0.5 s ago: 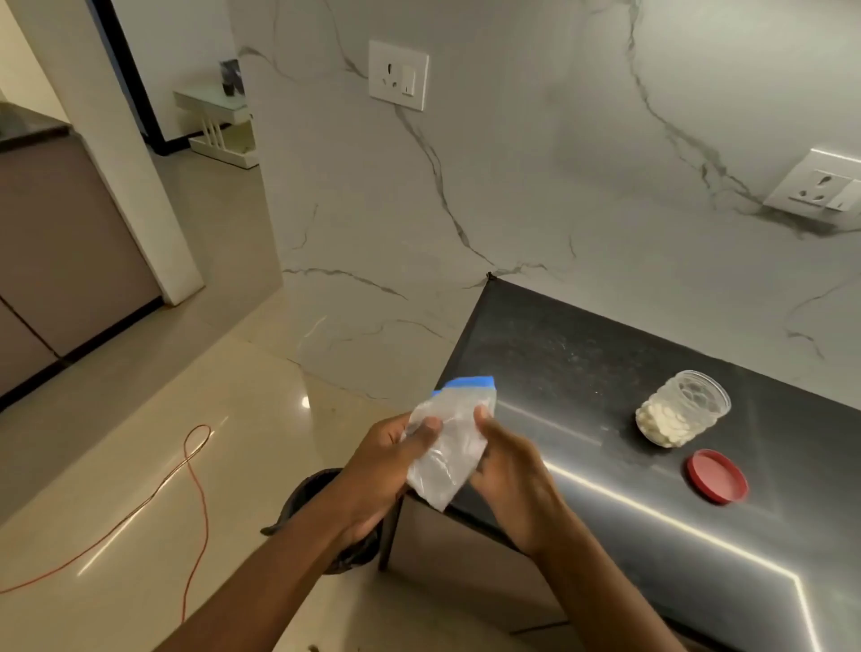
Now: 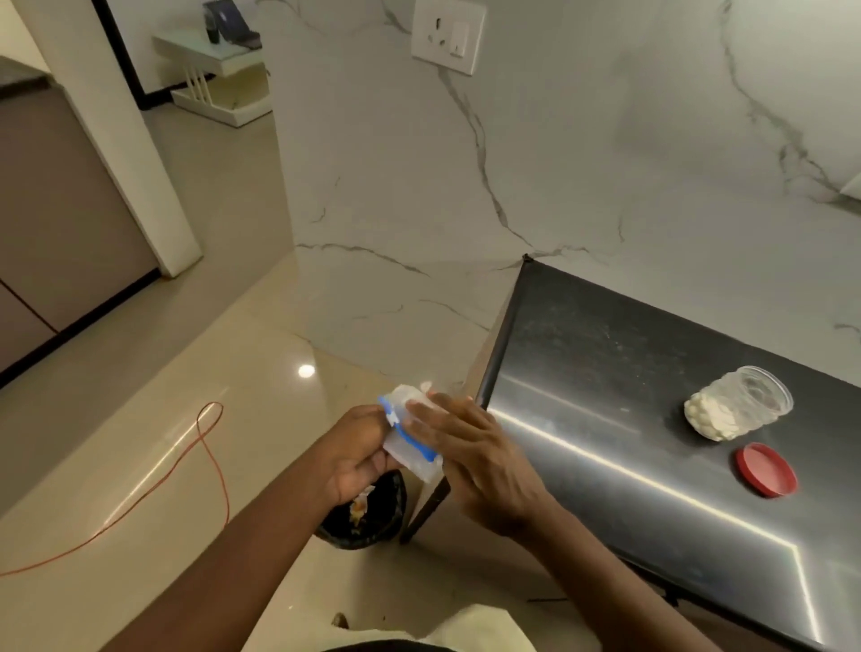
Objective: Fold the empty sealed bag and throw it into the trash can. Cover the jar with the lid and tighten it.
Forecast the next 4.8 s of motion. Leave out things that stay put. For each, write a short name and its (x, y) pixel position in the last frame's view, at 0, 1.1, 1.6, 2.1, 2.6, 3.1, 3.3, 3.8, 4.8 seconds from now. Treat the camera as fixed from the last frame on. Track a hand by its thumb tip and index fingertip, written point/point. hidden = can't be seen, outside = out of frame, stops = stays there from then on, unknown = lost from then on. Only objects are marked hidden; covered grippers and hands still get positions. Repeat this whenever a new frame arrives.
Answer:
clear plastic bag with blue seal: (412, 433) (354, 500) (356, 497) (356, 497) (356, 497) hidden hidden hidden hidden
clear textured jar with white contents: (737, 405) (737, 405) (737, 405) (737, 405) (737, 405) (737, 405) (722, 402) (722, 401) (719, 409)
red round jar lid: (766, 470) (766, 470) (766, 470) (766, 470) (766, 470) (724, 461) (716, 465) (786, 375) (712, 389)
left hand: (409, 420)/(429, 420) (308, 509)/(309, 507) (318, 512)/(319, 509) (354, 462)/(361, 456) (570, 451)/(573, 442) (749, 445)/(697, 390) (776, 438)/(706, 374) (766, 436)/(731, 390) (764, 434)/(728, 385)
right hand: (449, 451)/(404, 412) (357, 503)/(365, 503) (371, 501)/(363, 498) (383, 454)/(373, 448) (643, 448)/(635, 441) (750, 473)/(758, 445) (753, 476)/(740, 445) outside (750, 378)/(763, 376)

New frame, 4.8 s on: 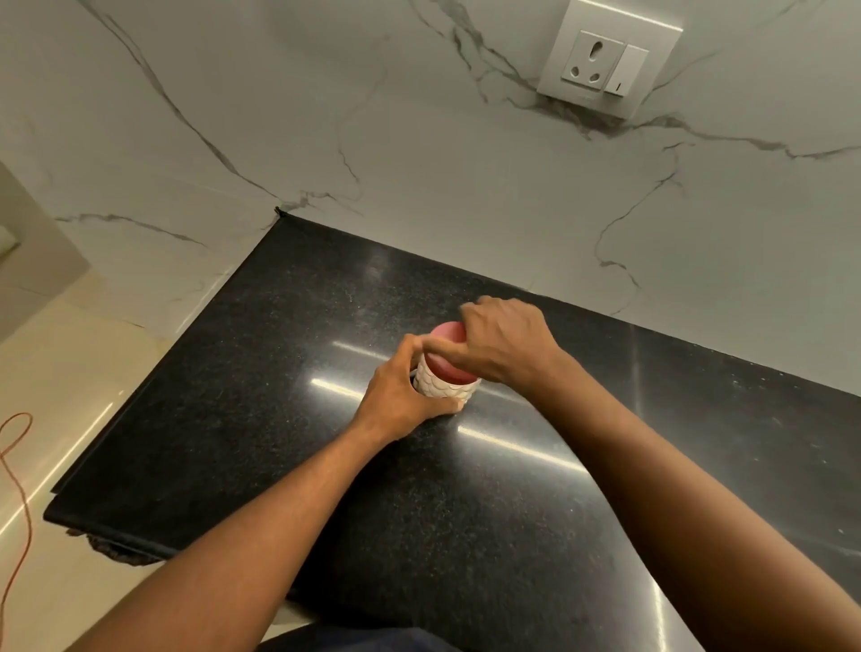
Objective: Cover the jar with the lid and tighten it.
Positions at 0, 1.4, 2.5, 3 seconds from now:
clear textured jar with white contents: (447, 375) (443, 374) (449, 335) (442, 324)
red round jar lid: (453, 351) (450, 343) (454, 317) (448, 301)
left hand: (464, 404)/(437, 348) (466, 404)/(436, 357) (461, 365)/(436, 311) (439, 354)/(414, 295)
right hand: (420, 340)/(469, 333) (413, 348)/(471, 341) (451, 333)/(469, 310) (445, 318)/(480, 302)

